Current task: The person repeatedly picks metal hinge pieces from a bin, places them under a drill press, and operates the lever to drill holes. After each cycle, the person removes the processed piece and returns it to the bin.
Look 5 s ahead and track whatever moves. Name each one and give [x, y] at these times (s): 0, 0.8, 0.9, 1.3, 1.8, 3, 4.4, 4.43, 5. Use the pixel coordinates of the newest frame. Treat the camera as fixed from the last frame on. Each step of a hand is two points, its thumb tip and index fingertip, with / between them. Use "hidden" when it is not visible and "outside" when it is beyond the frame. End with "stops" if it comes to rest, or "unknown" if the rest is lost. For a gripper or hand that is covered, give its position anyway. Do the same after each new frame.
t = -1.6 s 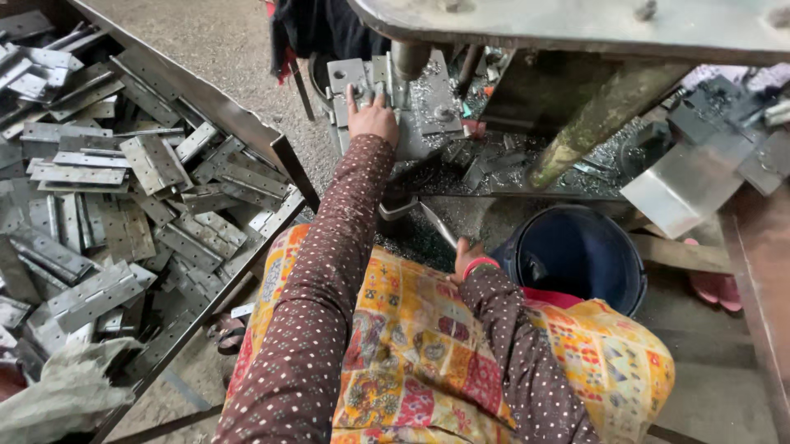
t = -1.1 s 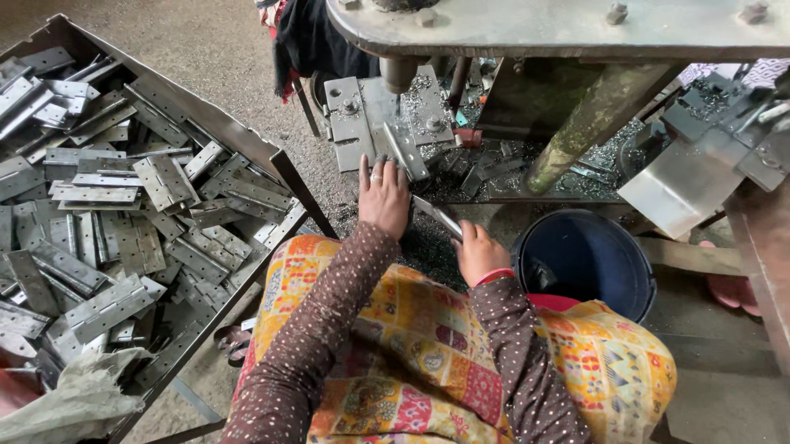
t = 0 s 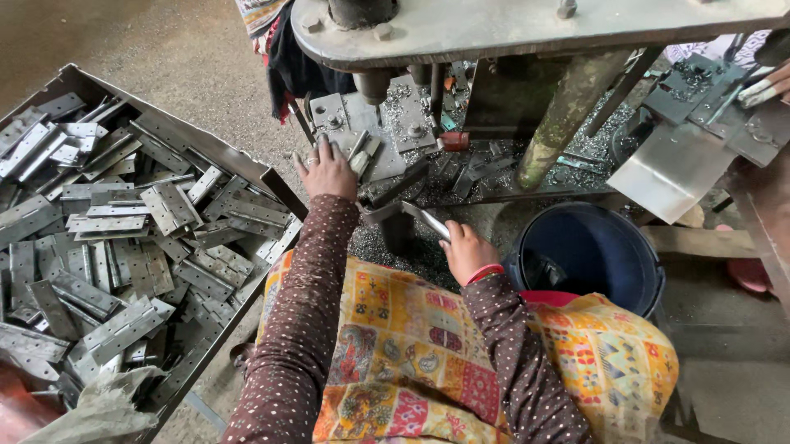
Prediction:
bent metal drill press lever: [426, 220] [432, 238] [431, 236] [432, 232] [434, 237] [432, 224] [433, 221] [434, 223] [433, 229]
steel hinge: [358, 154] [368, 144] [369, 143] [367, 135] [364, 135] [357, 114] [363, 110] stops
steel hinge: [227, 263] [227, 263] [227, 263] [227, 263] [227, 263] [227, 263] [207, 261] [208, 256] [352, 158]
left hand: [351, 166]/[341, 148] [386, 174]/[376, 157] [381, 172]/[375, 155] [380, 156]/[375, 148] [379, 160]/[377, 146] [373, 150]/[372, 145] [214, 265]/[188, 262] [211, 261]/[186, 255] [376, 181]/[350, 163]
right hand: [442, 245]/[449, 225] [457, 270]/[465, 259] [455, 269]/[467, 255] [452, 269]/[467, 245] [456, 276]/[470, 250] [454, 271]/[469, 246] [453, 245]/[462, 230] [452, 246]/[462, 231] [451, 255]/[461, 235]

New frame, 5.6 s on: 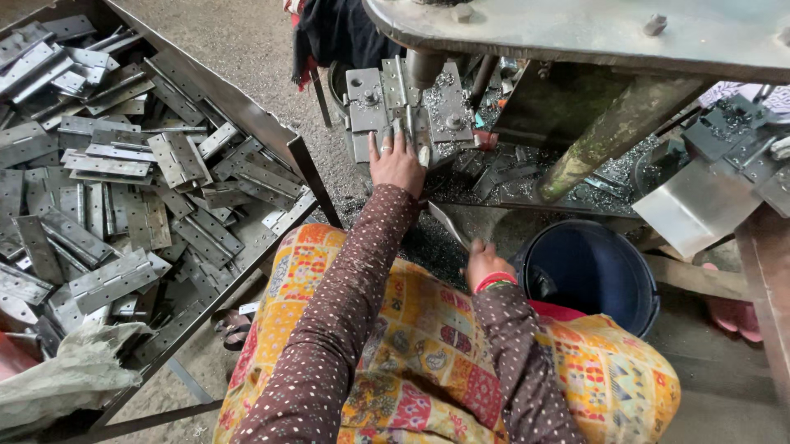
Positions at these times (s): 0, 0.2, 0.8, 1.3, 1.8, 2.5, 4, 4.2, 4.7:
bent metal drill press lever: [446, 223] [447, 230] [447, 233] [445, 233] [448, 215] [447, 222] [450, 205] [449, 206] [443, 225]
steel hinge: [402, 130] [403, 127] [400, 119] [399, 105] [395, 93] [415, 149] [382, 131] [383, 135] [400, 129]
left hand: [411, 154]/[408, 139] [413, 154]/[411, 139] [401, 157]/[403, 142] [405, 146]/[408, 138] [398, 137]/[402, 132] [412, 185]/[412, 163] [385, 154]/[384, 127] [384, 167]/[374, 138] [415, 165]/[402, 137]
right hand: [466, 264]/[483, 249] [462, 279]/[478, 252] [457, 280]/[476, 252] [460, 274]/[479, 253] [466, 264]/[486, 243] [464, 249]/[479, 241] [467, 229]/[479, 210] [465, 228]/[477, 211] [474, 255]/[481, 255]

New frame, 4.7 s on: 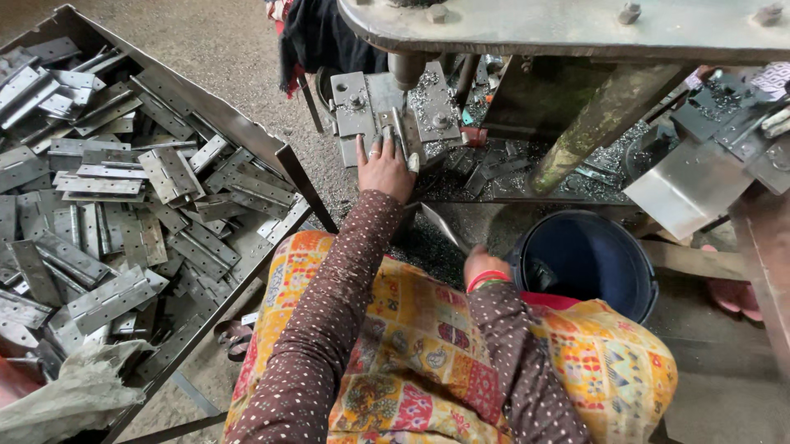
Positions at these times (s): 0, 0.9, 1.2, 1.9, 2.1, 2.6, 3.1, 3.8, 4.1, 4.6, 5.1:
bent metal drill press lever: [441, 226] [445, 226] [445, 220] [446, 235] [446, 231] [451, 241] [442, 217] [447, 215] [447, 221] stops
steel hinge: [393, 133] [389, 127] [388, 125] [389, 110] [387, 104] [393, 99] [387, 94] stops
steel hinge: [201, 252] [201, 252] [201, 252] [201, 252] [201, 252] [201, 252] [203, 243] [206, 230] [312, 152] [413, 153] [411, 155]
left hand: [410, 168]/[395, 141] [396, 156]/[394, 147] [397, 155]/[394, 147] [397, 143]/[398, 132] [396, 144]/[397, 131] [396, 142]/[397, 139] [239, 223]/[206, 216] [214, 236]/[182, 231] [304, 158]/[294, 140] [403, 171]/[392, 142] [414, 181]/[400, 156]
right hand: [473, 254]/[481, 253] [477, 250]/[482, 251] [473, 255]/[484, 247] [464, 269]/[482, 256] [459, 280]/[483, 254] [468, 286]/[485, 267] [460, 243]/[480, 237] [465, 241]/[483, 237] [463, 246]/[481, 239] stops

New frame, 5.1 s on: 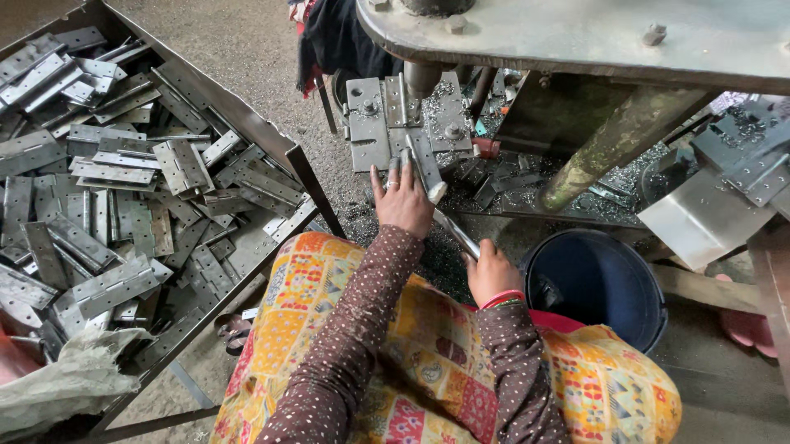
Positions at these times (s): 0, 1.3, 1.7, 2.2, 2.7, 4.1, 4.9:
bent metal drill press lever: [453, 231] [446, 247] [449, 221] [452, 230] [451, 247] [448, 221] [445, 236]
steel hinge: [421, 160] [394, 130] [396, 119] [400, 113] [399, 98] [395, 144] [398, 139]
left hand: [423, 187]/[410, 161] [403, 152]/[402, 139] [407, 151]/[405, 140] [403, 151]/[405, 147] [402, 135]/[405, 136] [386, 169]/[377, 142] [402, 162]/[398, 144]
right hand: [466, 256]/[484, 248] [462, 291]/[479, 271] [469, 266]/[487, 254] [468, 280]/[491, 260] [466, 291]/[485, 276] [458, 245]/[480, 244] [474, 273]/[486, 262]

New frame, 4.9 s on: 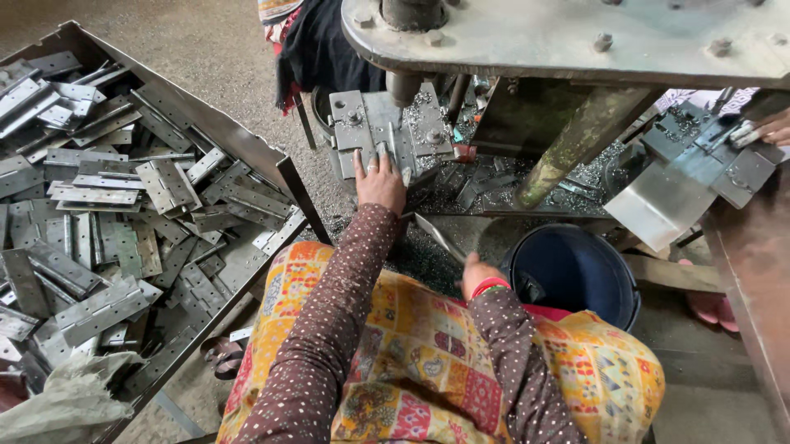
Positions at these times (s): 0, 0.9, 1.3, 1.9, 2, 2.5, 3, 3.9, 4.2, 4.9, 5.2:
bent metal drill press lever: [436, 236] [438, 235] [441, 227] [440, 227] [440, 220] [443, 238] [435, 219] [448, 227] [449, 224] [444, 225] [440, 239]
steel hinge: [385, 146] [383, 122] [385, 120] [383, 110] [382, 105] [385, 108] [394, 102] [394, 102] [394, 102] [384, 99] [385, 95]
greenish steel hinge: [126, 249] [126, 249] [126, 249] [126, 249] [126, 249] [126, 249] [126, 249] [231, 160] [367, 140] [391, 141] [390, 140]
left hand: [393, 166]/[388, 149] [397, 149]/[392, 139] [391, 149]/[391, 133] [386, 139]/[385, 138] [387, 138]/[386, 135] [381, 155]/[381, 143] [179, 247]/[149, 233] [237, 180]/[232, 169] [381, 180]/[381, 150] [404, 167]/[398, 153] [405, 170]/[398, 159]
right hand: [465, 269]/[476, 258] [457, 279]/[477, 256] [460, 272]/[479, 253] [457, 274]/[478, 250] [459, 271]/[479, 251] [459, 271]/[478, 258] [455, 244]/[476, 241] [463, 250]/[480, 244] [463, 247]/[480, 240] [470, 257]/[480, 253] [472, 266]/[476, 268]

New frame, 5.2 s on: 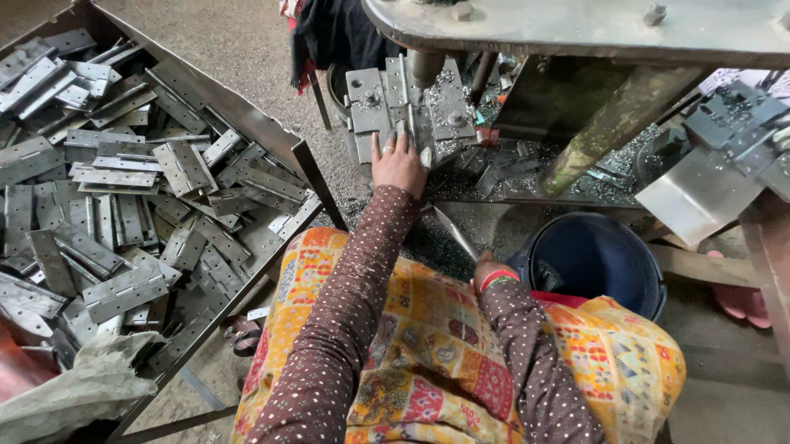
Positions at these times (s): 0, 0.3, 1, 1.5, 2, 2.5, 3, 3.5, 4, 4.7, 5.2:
bent metal drill press lever: [453, 231] [456, 213] [451, 221] [454, 217] [455, 232] [450, 217] [453, 217] [455, 217] [451, 220] [448, 234] [450, 232]
greenish steel hinge: [404, 128] [397, 122] [394, 110] [396, 99] [395, 96] [422, 157] [373, 136] [411, 140] [412, 153] [399, 131] [393, 117]
left hand: [419, 159]/[412, 148] [410, 154]/[408, 135] [409, 139]/[405, 130] [404, 139]/[406, 138] [399, 133]/[401, 128] [412, 175]/[414, 164] [396, 142]/[393, 125] [409, 168]/[403, 142] [423, 184]/[404, 155] [413, 162]/[404, 149] [404, 148]/[402, 139]
right hand: [486, 259]/[489, 262] [485, 249]/[498, 246] [475, 262]/[492, 252] [475, 265]/[495, 248] [471, 270]/[490, 259] [467, 244]/[485, 239] [467, 243]/[486, 239] [470, 244]/[488, 242] [473, 249]/[487, 243] [477, 262]/[483, 264] [470, 272]/[486, 251]

